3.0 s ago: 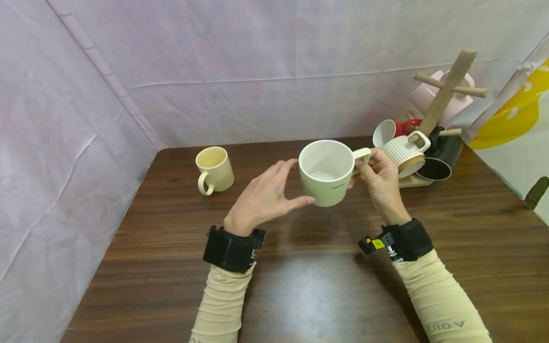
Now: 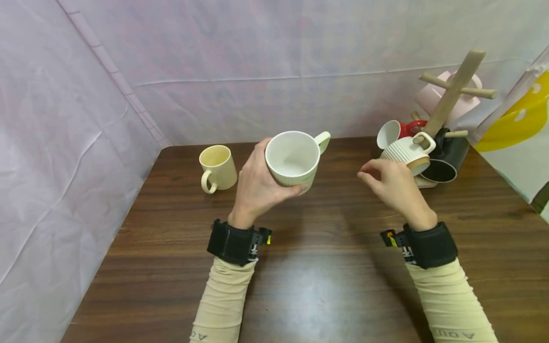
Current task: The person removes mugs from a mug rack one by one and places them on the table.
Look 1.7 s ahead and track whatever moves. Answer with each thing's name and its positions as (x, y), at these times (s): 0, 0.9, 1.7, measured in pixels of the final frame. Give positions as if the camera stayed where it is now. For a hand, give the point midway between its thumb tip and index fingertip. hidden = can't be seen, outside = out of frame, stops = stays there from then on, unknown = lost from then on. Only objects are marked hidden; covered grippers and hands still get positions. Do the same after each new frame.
pale green mug: (293, 161) (277, 154) (265, 158)
left hand: (289, 163) (275, 155) (265, 158)

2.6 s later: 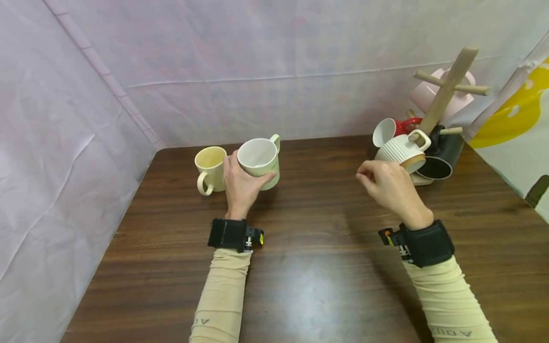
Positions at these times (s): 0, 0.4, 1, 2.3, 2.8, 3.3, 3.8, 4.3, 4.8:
left hand: (258, 162) (258, 164) (256, 167) (252, 171) (252, 172) (252, 173) (249, 183) (264, 179) (273, 185)

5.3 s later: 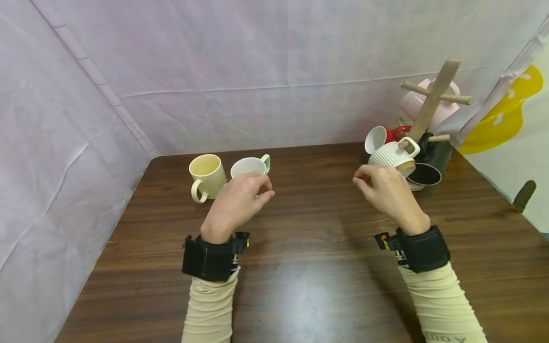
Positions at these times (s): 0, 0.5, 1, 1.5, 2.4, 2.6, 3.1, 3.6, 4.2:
left hand: (270, 193) (264, 196) (259, 202) stops
right hand: (353, 180) (353, 180) (358, 178) (371, 170) (427, 140) (433, 138) (445, 131) (451, 118) unknown

